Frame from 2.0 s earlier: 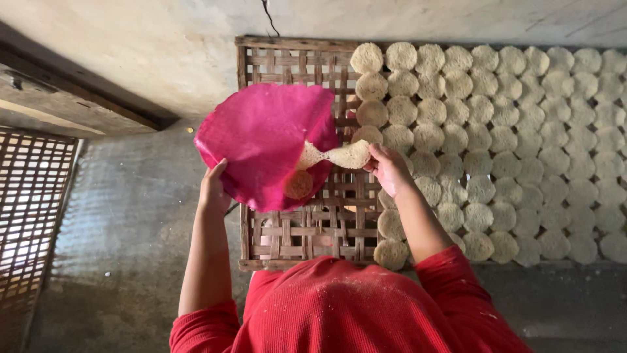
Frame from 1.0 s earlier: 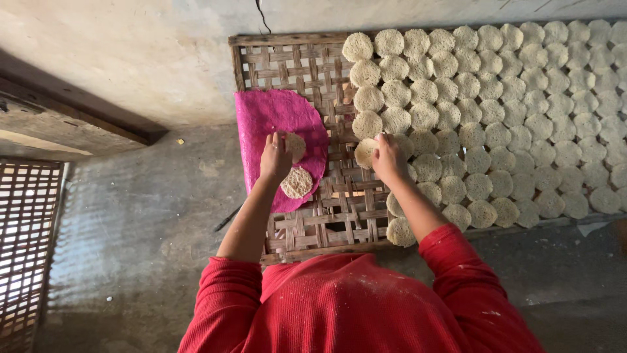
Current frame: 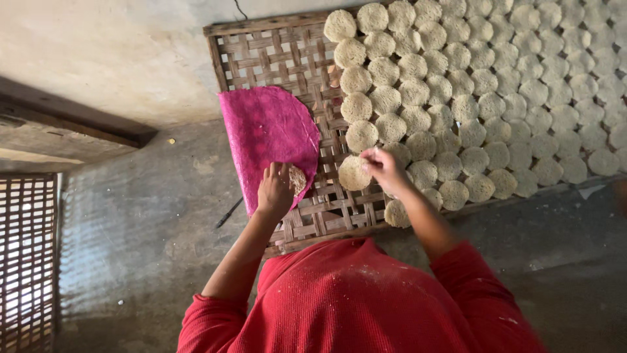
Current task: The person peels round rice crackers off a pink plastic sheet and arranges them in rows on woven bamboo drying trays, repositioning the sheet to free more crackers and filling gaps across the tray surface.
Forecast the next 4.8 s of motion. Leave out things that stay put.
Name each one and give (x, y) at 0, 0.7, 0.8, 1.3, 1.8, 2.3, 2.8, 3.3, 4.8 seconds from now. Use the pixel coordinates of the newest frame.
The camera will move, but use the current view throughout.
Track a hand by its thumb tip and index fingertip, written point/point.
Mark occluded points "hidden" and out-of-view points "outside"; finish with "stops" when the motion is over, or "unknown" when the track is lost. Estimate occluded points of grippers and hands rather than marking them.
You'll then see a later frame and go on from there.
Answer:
pink plastic sheet: (271, 142) (266, 144) (266, 141) (266, 139) (266, 140) (265, 146) (263, 146) (411, 168) hidden
round rice cracker: (355, 173) (366, 166) stops
round rice cracker: (293, 179) (285, 180) (285, 176) (286, 173) (330, 177) (376, 182) (371, 194) hidden hidden
left hand: (293, 185)/(286, 163) (277, 180)/(275, 162) (265, 176)/(264, 159) (283, 206)/(259, 171) (279, 208)/(260, 172) (296, 208)/(275, 172) (283, 194)/(280, 185) (420, 232)/(428, 207) (571, 160)/(571, 145)
right hand: (366, 163)/(365, 156) (316, 183)/(310, 173) (295, 185)/(290, 176) (281, 181)/(279, 176) (282, 169)/(279, 167) (373, 181)/(377, 171) (372, 195)/(384, 182) (459, 154)/(454, 148) outside

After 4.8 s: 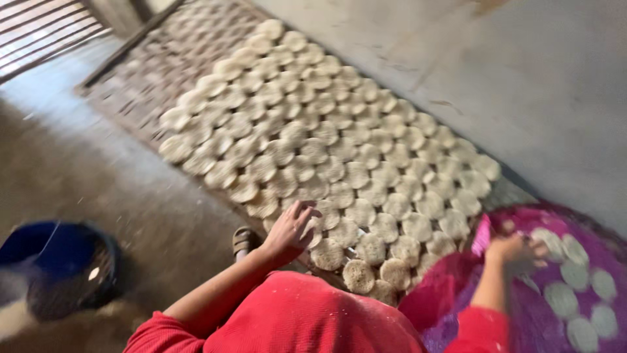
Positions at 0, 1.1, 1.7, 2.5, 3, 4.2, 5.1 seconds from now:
red plastic sheet: hidden hidden outside (361, 131) hidden hidden hidden
magenta plastic sheet: hidden hidden (227, 67) (227, 67) (227, 67) (228, 70) (155, 27)
left hand: (312, 231)/(317, 215) (128, 131)/(135, 119) outside/(166, 18) (130, 42)/(142, 48) unknown

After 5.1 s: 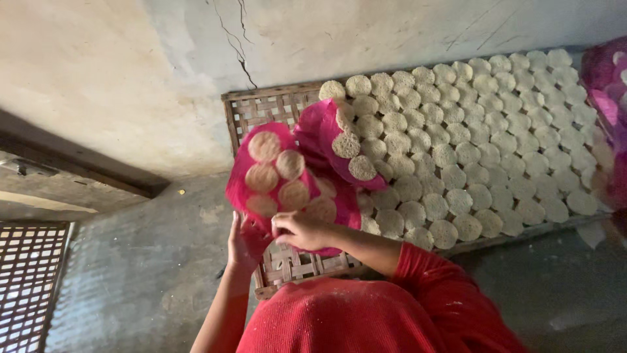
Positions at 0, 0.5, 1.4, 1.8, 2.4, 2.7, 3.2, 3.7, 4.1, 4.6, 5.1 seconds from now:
magenta plastic sheet: (274, 178) (281, 213) (270, 228) (286, 217) (286, 215) (286, 215) (286, 215) (286, 215) (290, 220) (289, 220) (295, 223)
magenta plastic sheet: (338, 142) (327, 142) (249, 168) stops
round rice cracker: hidden (279, 179) (279, 179) (279, 179) (297, 170) (319, 115) (302, 90) (307, 94) stops
round rice cracker: (290, 164) (290, 164) (290, 164) (290, 164) (290, 164) (283, 191) (284, 191) (281, 191) (276, 191) (278, 193) (310, 124)
round rice cracker: (264, 146) (264, 146) (264, 146) (264, 146) (264, 146) (264, 146) (264, 146) (260, 199) (253, 203) stops
left hand: (237, 214)/(262, 206) (253, 247)/(250, 235) (228, 238)/(231, 231) (235, 238)/(239, 230) (272, 200)/(264, 192) (277, 196)/(270, 192) (286, 193)/(279, 195) (259, 200)/(253, 189) (229, 222)/(226, 220) (228, 221)/(225, 220) (234, 225)/(232, 227)
right hand: (278, 235)/(282, 231) (353, 144)/(357, 146) (312, 201)/(318, 188) (331, 183)/(334, 178) (316, 183)/(316, 179) (333, 111)/(328, 112) (310, 95)/(309, 85) (288, 201)/(293, 189) (275, 210)/(281, 193) (279, 203)/(283, 194) (315, 118)/(314, 116)

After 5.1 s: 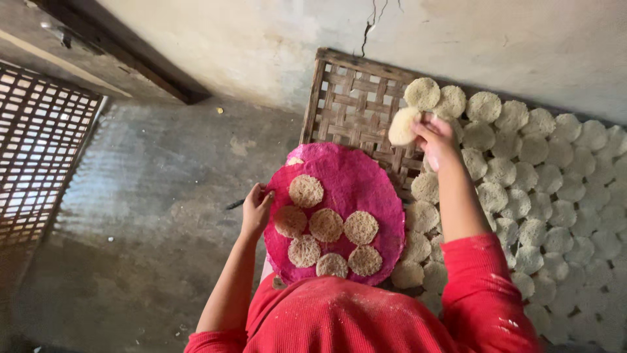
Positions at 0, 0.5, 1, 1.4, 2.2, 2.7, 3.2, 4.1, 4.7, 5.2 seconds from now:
magenta plastic sheet: (333, 216) (335, 214) (333, 216) (334, 211) (342, 201) (337, 205) stops
round rice cracker: (404, 126) (390, 86) stops
round rice cracker: (306, 190) (306, 190) (329, 187) (370, 90) (364, 81) stops
round rice cracker: (290, 221) (290, 221) (290, 221) (290, 221) (320, 185) (333, 78) stops
round rice cracker: (325, 225) (325, 225) (325, 225) (325, 225) (325, 225) (325, 225) (330, 202) (355, 219) (412, 124) (419, 124)
round rice cracker: (304, 251) (304, 251) (304, 251) (304, 251) (304, 251) (304, 251) (304, 251) (293, 214) stops
left hand: (273, 193)/(270, 193) (277, 194)/(272, 193) (284, 187)/(284, 173) (273, 188)/(276, 186) (285, 188)/(284, 190) (309, 195)/(309, 180) (324, 198)/(326, 182) (313, 231)/(311, 222) (348, 219)/(343, 201) (368, 219)/(360, 218)
right hand: (412, 122)/(412, 117) (397, 87)/(408, 62) (329, 185)/(332, 180) (371, 84)/(374, 71) (320, 186)/(321, 181) (338, 73)/(337, 57) (343, 130)/(345, 113) (354, 221)/(347, 221) (420, 117)/(425, 100) (385, 198)/(387, 198)

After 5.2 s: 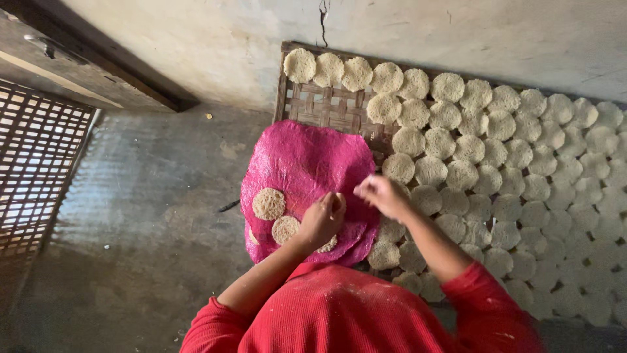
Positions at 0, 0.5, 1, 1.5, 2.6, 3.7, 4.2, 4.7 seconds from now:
magenta plastic sheet: (310, 191) (310, 191) (310, 191) (317, 187) (311, 187) (306, 182) (307, 188) (302, 162)
round rice cracker: (336, 204) (372, 121) (356, 96) stops
round rice cracker: (268, 204) (270, 202) (273, 201) (299, 197) (324, 97) hidden (329, 98) (329, 98)
round rice cracker: (286, 230) (286, 230) (286, 230) (286, 230) (286, 230) (303, 92) stops
round rice cracker: (326, 241) (326, 241) (326, 241) (326, 241) (326, 241) (326, 241) (326, 241) (340, 218)
left hand: (343, 203)/(336, 203) (267, 199)/(258, 183) (269, 195)/(261, 198) (283, 211)/(255, 199) (275, 230)/(273, 226) (259, 226)/(260, 212) (279, 229)/(285, 222) (282, 217)/(289, 208)
right hand: (359, 182)/(362, 183) (375, 121)/(375, 116) (355, 101)/(368, 77) (296, 201)/(292, 197) (328, 100)/(333, 78) (303, 91)/(306, 76) (308, 119)/(317, 104) (353, 208)/(350, 207)

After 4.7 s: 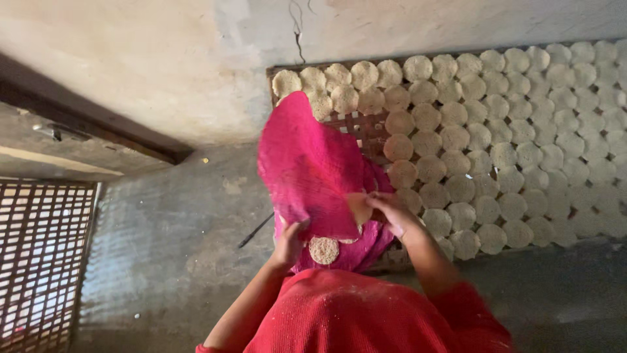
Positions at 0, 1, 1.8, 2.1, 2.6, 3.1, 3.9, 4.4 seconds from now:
magenta plastic sheet: (309, 169) (314, 164) (487, 145) stops
magenta plastic sheet: (343, 245) (343, 245) (325, 203) (315, 202) (345, 211) stops
round rice cracker: (359, 208) (372, 125) stops
round rice cracker: hidden hidden (332, 170) (332, 170) (374, 188) (385, 182) (346, 123) (347, 123)
round rice cracker: hidden hidden (333, 190) (333, 190) (333, 190) (342, 192) (343, 193) (372, 182)
left hand: (304, 224)/(308, 215) (321, 206)/(316, 195) (273, 223)/(286, 219) (275, 238)/(268, 221) (297, 214)/(290, 198) (333, 193)/(339, 174) (339, 197)/(338, 185) (353, 198)/(355, 193)
right hand: (367, 197)/(363, 197) (353, 188)/(343, 167) (369, 177)/(380, 169) (359, 169)/(364, 165) (381, 199)/(389, 188) (388, 176)/(389, 175) (351, 117)/(349, 100) (376, 174)/(375, 171)

